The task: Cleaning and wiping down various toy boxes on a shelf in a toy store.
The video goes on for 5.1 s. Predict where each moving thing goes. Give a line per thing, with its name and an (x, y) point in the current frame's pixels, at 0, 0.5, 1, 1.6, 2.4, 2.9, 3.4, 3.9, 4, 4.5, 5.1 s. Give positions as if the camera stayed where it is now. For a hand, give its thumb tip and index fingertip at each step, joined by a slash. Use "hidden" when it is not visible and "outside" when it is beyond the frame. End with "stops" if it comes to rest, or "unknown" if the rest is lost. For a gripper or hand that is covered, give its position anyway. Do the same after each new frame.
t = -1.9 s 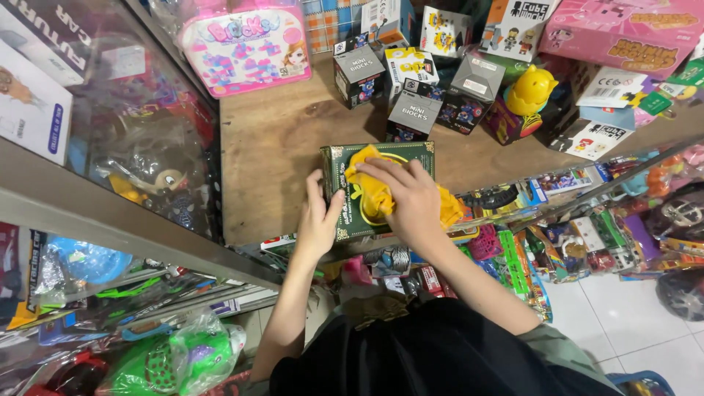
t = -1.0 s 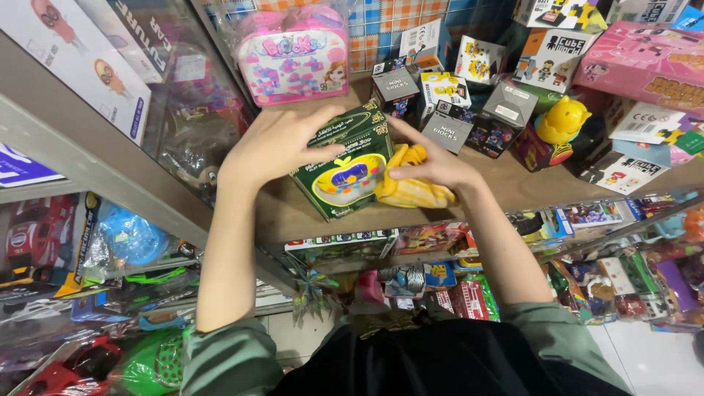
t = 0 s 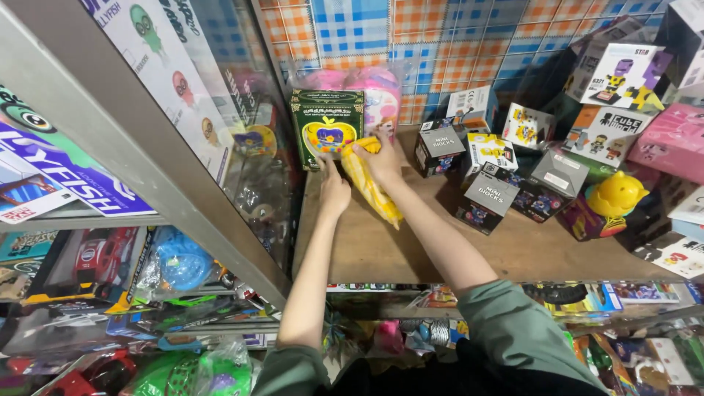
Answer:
green toy box with apple picture: (329, 129) (328, 130) (323, 125) (314, 126) stops
yellow cloth: (370, 181) (368, 190) (371, 192) (532, 268) (595, 307) (603, 305) (514, 288) (495, 270) (504, 264) (453, 273) (436, 286)
grey and black Mini Blocks box: (550, 185) (550, 185) (550, 185) (550, 185) (588, 174) (532, 182) (447, 239) (407, 237) (401, 238) (391, 259) (393, 265)
left hand: (343, 182)/(327, 155) (336, 184)/(325, 155) (333, 172)/(316, 146) (489, 235)/(472, 170) (613, 193)/(579, 141) (504, 158)/(507, 180) (417, 205)/(445, 208) (398, 244)/(387, 211) (390, 243)/(380, 214) (368, 241)/(381, 234) (365, 244)/(385, 248)
right hand: (349, 149)/(368, 132) (345, 159)/(363, 138) (347, 160)/(364, 136) (563, 235)/(572, 223) (645, 287)/(631, 285) (641, 283)/(641, 285) (504, 269)/(532, 227) (486, 254)/(522, 231) (482, 258)/(510, 240) (439, 297)/(418, 253) (425, 287)/(407, 275)

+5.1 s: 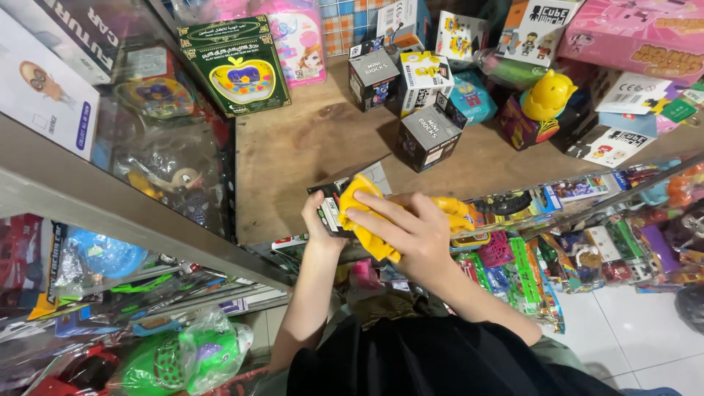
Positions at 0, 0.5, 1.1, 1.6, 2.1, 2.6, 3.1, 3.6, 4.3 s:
yellow cloth: (380, 218) (415, 181) (413, 178) (412, 183) (407, 184) (403, 185) (398, 185) (415, 195) (405, 211)
grey and black Mini Blocks box: (347, 205) (363, 199) (371, 204) (366, 204) (363, 204) (365, 205) (363, 209) (363, 213) (364, 216)
left hand: (311, 188)/(334, 188) (332, 170)/(359, 178) (341, 179)/(360, 185) (338, 180)/(354, 185) (336, 187)/(351, 188) (338, 190)/(353, 191) (336, 191)/(352, 194) (329, 188)/(351, 188) (335, 195)/(351, 195)
right hand: (369, 221)/(348, 212) (403, 182)/(388, 171) (397, 174)/(392, 166) (399, 176)/(398, 157) (399, 178)/(390, 159) (397, 179)/(385, 157) (391, 180)/(380, 155) (406, 189)/(397, 166) (391, 202)/(382, 184)

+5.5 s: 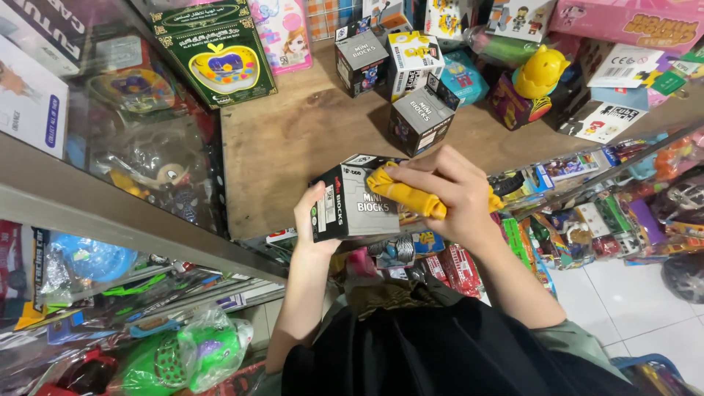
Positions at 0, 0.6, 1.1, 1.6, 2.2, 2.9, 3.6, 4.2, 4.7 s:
yellow cloth: (412, 194) (414, 181) (408, 202) (413, 194) (396, 211) (396, 214) (410, 213) (402, 222) (391, 222)
grey and black Mini Blocks box: (355, 201) (360, 194) (356, 190) (353, 176) (360, 175) stops
left hand: (321, 176)/(340, 176) (326, 175)/(341, 176) (322, 170)/(341, 167) (312, 158)/(357, 162) (317, 165)/(365, 173) (316, 166)/(360, 170) (316, 170)/(349, 174) (322, 164)/(348, 164) (319, 165)/(353, 166)
right hand: (396, 186)/(390, 173) (399, 182)/(396, 165) (394, 205)/(387, 186) (397, 186)/(395, 170) (366, 222)/(356, 199) (363, 214)/(354, 203) (384, 207)/(376, 194) (375, 219)/(367, 206) (368, 226)/(363, 206)

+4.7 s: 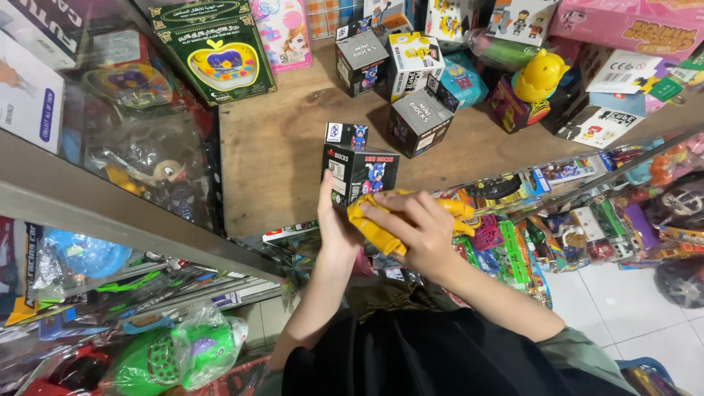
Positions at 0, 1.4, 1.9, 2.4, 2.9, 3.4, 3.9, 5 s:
yellow cloth: (391, 222) (404, 190) (405, 211) (420, 191) (410, 198) (394, 221) (398, 227) (405, 184)
grey and black Mini Blocks box: (360, 174) (352, 177) (351, 174) (357, 202) (359, 200) (353, 188) (354, 186) (351, 194)
left hand: (319, 164)/(352, 165) (320, 169)/(341, 171) (299, 171)/(329, 164) (324, 197)/(350, 185) (326, 178)/(352, 164) (324, 184)/(336, 160) (324, 178)/(338, 170) (320, 191)/(337, 156)
right hand: (367, 226)/(363, 206) (389, 180)/(384, 165) (393, 202)/(392, 191) (397, 189)/(409, 170) (387, 188)/(385, 176) (369, 219)/(358, 205) (372, 232)/(358, 218) (383, 178)/(376, 164)

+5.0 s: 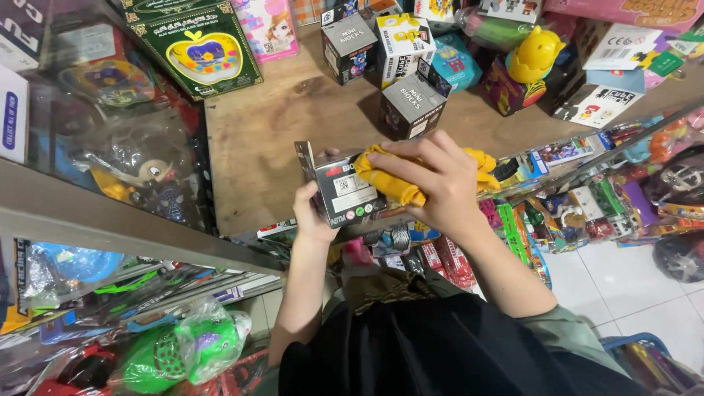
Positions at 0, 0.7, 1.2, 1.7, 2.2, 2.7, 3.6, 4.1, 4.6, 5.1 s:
yellow cloth: (401, 178) (392, 209) (401, 196) (406, 226) (396, 224) (396, 209) (419, 195) (416, 195) (414, 174) (396, 212)
grey and black Mini Blocks box: (347, 188) (350, 189) (353, 193) (353, 182) (342, 175) (344, 176) (348, 164) (348, 177) (360, 186) (358, 176)
left hand: (315, 186)/(331, 149) (328, 179)/(339, 160) (357, 192)/(342, 173) (330, 178)/(338, 171) (313, 168)/(326, 158) (323, 181)/(329, 168) (336, 182)/(325, 153) (323, 192)/(332, 167) (342, 208)/(342, 176) (347, 198)/(340, 171)
right hand: (379, 172)/(370, 158) (370, 207)/(358, 197) (383, 186)/(377, 175) (387, 222)/(375, 212) (377, 220)/(368, 210) (375, 209)/(366, 196) (400, 189)/(403, 166) (405, 189)/(401, 174) (406, 161)/(398, 149) (373, 216)/(359, 203)

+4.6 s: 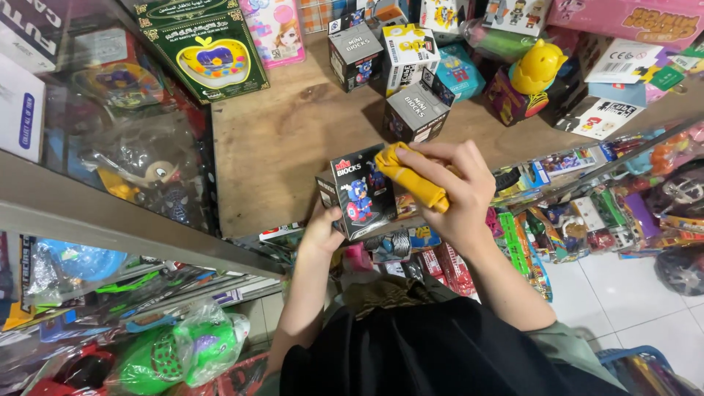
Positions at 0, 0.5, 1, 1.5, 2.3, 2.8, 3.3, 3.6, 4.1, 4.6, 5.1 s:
yellow cloth: (411, 179) (393, 216) (411, 186) (388, 205) (404, 210) (395, 229) (394, 232) (391, 200) (400, 185) (395, 206) (398, 217)
grey and black Mini Blocks box: (360, 191) (357, 182) (360, 199) (352, 201) (352, 187) (355, 185) (352, 182) (356, 186) (350, 187) (343, 178) (346, 166)
left hand: (341, 213)/(342, 181) (346, 203)/(340, 177) (361, 216)/(347, 173) (355, 231)/(342, 161) (332, 199)/(346, 177) (343, 200)/(338, 176) (338, 197)/(332, 176) (346, 204)/(342, 178) (317, 197)/(345, 182) (341, 187)/(330, 172) (388, 204)/(321, 145)
right hand: (403, 166)/(395, 154) (371, 220)/(358, 206) (390, 177)/(380, 158) (366, 203)/(354, 188) (383, 207)/(375, 194) (374, 227)/(362, 218) (369, 227)/(358, 221) (365, 196)/(356, 179) (379, 180)/(366, 167) (367, 214)/(368, 191) (370, 201)/(373, 170)

